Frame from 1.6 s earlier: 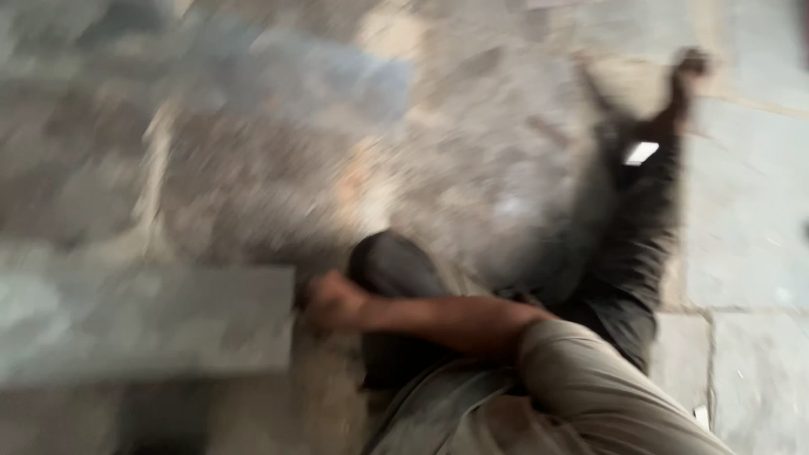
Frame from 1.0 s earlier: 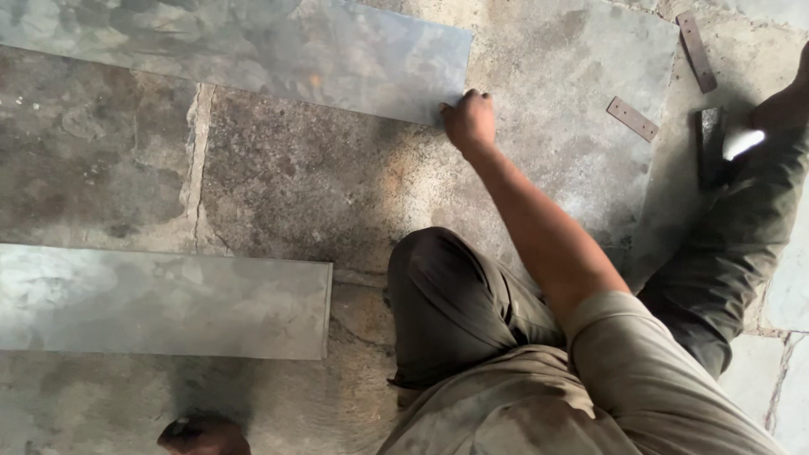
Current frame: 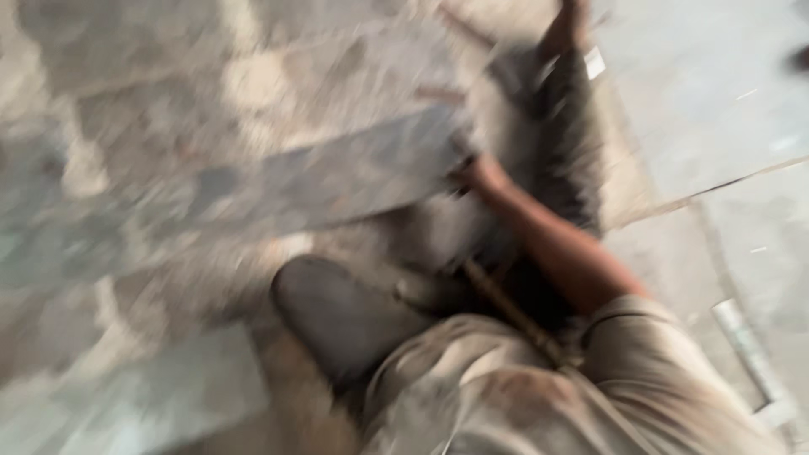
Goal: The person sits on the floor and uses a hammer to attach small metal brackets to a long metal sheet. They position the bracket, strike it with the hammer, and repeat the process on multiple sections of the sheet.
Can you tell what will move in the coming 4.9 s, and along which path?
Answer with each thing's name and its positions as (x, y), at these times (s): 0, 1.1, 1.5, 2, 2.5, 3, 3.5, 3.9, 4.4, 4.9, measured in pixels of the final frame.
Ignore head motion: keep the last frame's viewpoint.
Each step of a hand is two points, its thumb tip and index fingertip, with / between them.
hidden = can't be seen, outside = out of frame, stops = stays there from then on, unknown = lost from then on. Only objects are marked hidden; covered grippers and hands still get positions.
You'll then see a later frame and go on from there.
long galvanized metal sheet: (221, 202) (272, 201) (211, 204) (244, 201) (255, 197) (269, 200) (281, 198) (293, 200) stops
small rusty bracket plate with holes: (440, 95) (440, 95) (458, 103) (461, 146) (429, 163) (430, 165) (439, 176) (441, 179) (428, 169) (424, 162)
left hand: (160, 429)/(170, 437) (421, 207)/(405, 155) (432, 185)/(405, 137) (381, 157)/(343, 136) (324, 141)/(318, 140) (317, 142)/(311, 135) (330, 152)/(321, 145) (337, 159)/(321, 147) (389, 156)/(371, 154) (422, 189)/(413, 155)
right hand: (446, 173)/(450, 135) (459, 125)/(452, 89) (469, 115)/(476, 101) (457, 155)/(457, 157) (437, 200)/(439, 161) (439, 196)/(439, 166) (450, 194)/(442, 176) (450, 210)/(447, 180) (443, 197)/(438, 173) (437, 200)/(432, 157)

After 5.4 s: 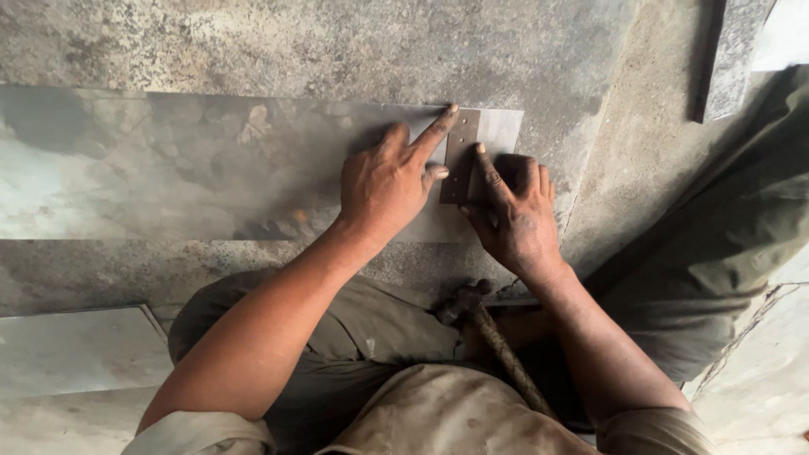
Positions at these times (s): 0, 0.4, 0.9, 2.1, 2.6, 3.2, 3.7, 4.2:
left hand: (444, 176)/(451, 110) (441, 177)/(452, 113) (443, 170)/(449, 115) (438, 165)/(446, 122) (443, 159)/(447, 121) (446, 157)/(450, 111) (439, 164)/(439, 130) (434, 163)/(441, 131)

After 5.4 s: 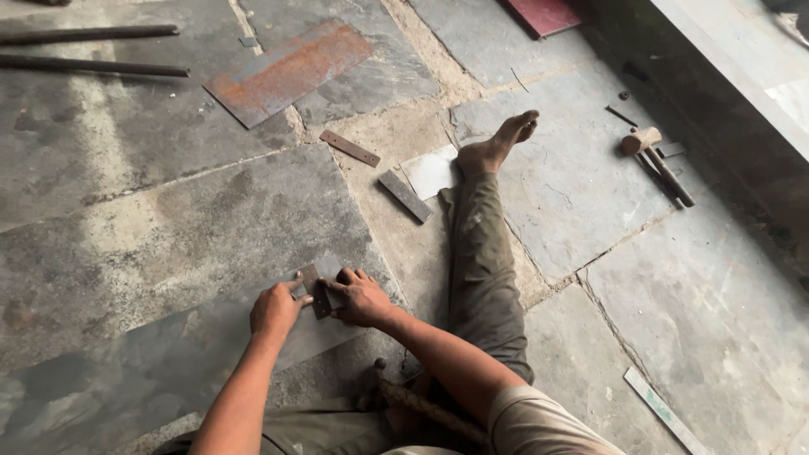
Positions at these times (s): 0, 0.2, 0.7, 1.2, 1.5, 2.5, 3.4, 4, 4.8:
ball-peen hammer with wooden handle: (423, 406) (423, 406) (423, 406) (423, 406) (423, 406) (410, 413) (426, 431) (434, 431) (411, 376)
short steel punch: hidden hidden hidden (272, 322) (272, 322) hidden (275, 306) (275, 307) (229, 267)
left hand: (313, 298)/(301, 274) (313, 298)/(301, 277) (311, 299)/(304, 289) (306, 295)/(307, 299) (303, 289)/(305, 301) (308, 288)/(299, 275) (295, 276)/(296, 280) (301, 288)/(295, 281) (225, 256)/(223, 242)
right hand: (332, 318)/(318, 280) (331, 318)/(319, 278) (341, 317)/(325, 282) (336, 320)/(321, 280) (337, 320)/(323, 282) (458, 437)/(449, 418) (410, 434)/(396, 388) (409, 431)/(395, 380) (378, 389)/(377, 366)

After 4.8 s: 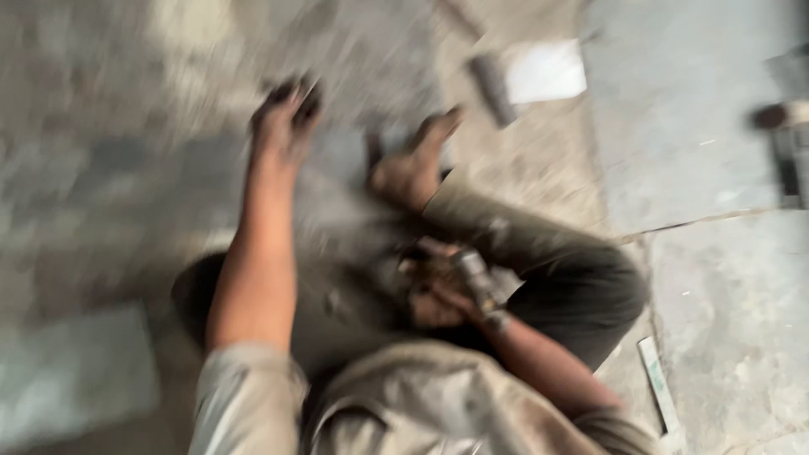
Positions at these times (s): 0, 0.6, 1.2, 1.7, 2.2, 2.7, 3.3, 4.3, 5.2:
ball-peen hammer with wooden handle: (449, 272) (466, 257) (432, 168) (465, 144) (401, 147) (418, 167) (472, 148) (421, 286) (425, 301)
short steel punch: (301, 101) (357, 108) (359, 115) (362, 117) (368, 120) (355, 124) (361, 126) (340, 129) (351, 192)
left hand: (300, 87)/(301, 71) (374, 117)/(363, 110) (370, 124)/(360, 120) (372, 124)/(363, 120) (377, 129)/(366, 105) (368, 130)/(358, 128) (371, 132)/(357, 115) (357, 113)/(350, 121) (358, 202)/(349, 184)
right hand: (412, 273)/(416, 252) (396, 253)/(409, 240) (435, 233)/(437, 222) (460, 221)/(473, 176) (432, 207)/(439, 176) (438, 229)/(442, 199) (462, 226)/(461, 194) (440, 319)/(445, 299) (422, 256)/(430, 249)

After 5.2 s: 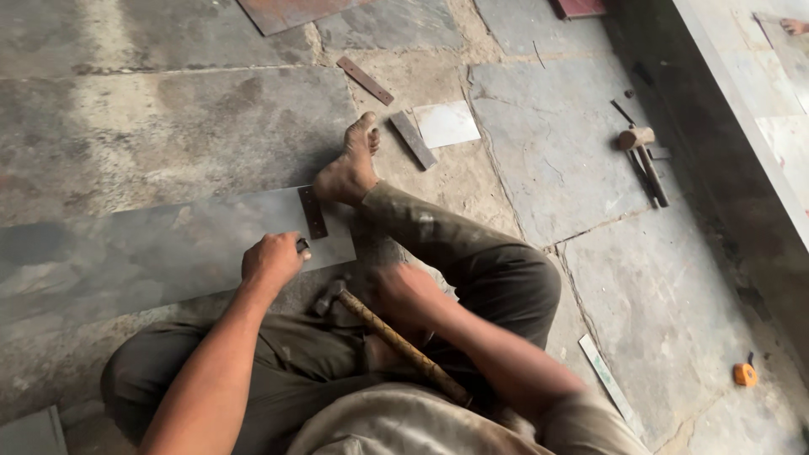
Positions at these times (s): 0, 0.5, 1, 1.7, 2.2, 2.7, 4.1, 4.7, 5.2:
small rusty bracket plate with holes: (312, 211) (312, 211) (300, 195) (308, 219) (314, 229) (309, 221) stops
left hand: (309, 254)/(298, 239) (309, 250)/(288, 236) (308, 246)/(299, 210) (315, 246)/(306, 230) stops
right hand: (376, 291)/(382, 283) (344, 248)/(349, 237) (334, 244)/(338, 219) (334, 253)/(322, 238) (330, 254)/(330, 238) (326, 248)/(323, 231) (332, 251)/(330, 238) (330, 251)/(325, 235) (390, 349)/(378, 308)

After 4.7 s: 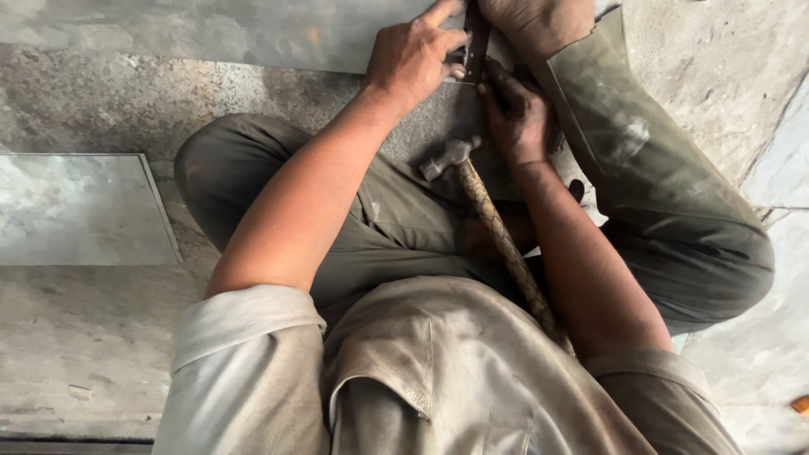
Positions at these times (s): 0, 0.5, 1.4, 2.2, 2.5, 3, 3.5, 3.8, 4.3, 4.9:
small rusty bracket plate with holes: (475, 44) (474, 55) (480, 95) (480, 95) (480, 95) (480, 95) (480, 95) (480, 95) (480, 95) (489, 103)
ball-peen hammer with wooden handle: (497, 227) (498, 230) (521, 239) (678, 223) (526, 156) (588, 146) (636, 168) (720, 206) (540, 199) (492, 263)
short steel punch: (455, 57) (458, 52) (467, 43) (467, 42) (474, 55) (471, 20) (470, 16) (476, 24) outside hidden
left hand: (461, 68)/(462, 40) (466, 63)/(466, 36) (477, 63)/(467, 33) (475, 61)/(470, 8) (465, 64)/(475, 30) (485, 38)/(477, 16) (482, 35)/(473, 18) (484, 39)/(478, 11) outside (486, 88)/(489, 67)
right hand: (480, 85)/(485, 56) (490, 242)/(501, 190) (513, 279)/(519, 228) (582, 293)/(675, 279) (529, 235)/(566, 186) (546, 230)/(603, 183) (569, 248)/(638, 216) (581, 256)/(682, 245) (530, 261)/(555, 203) (484, 298)/(500, 266)

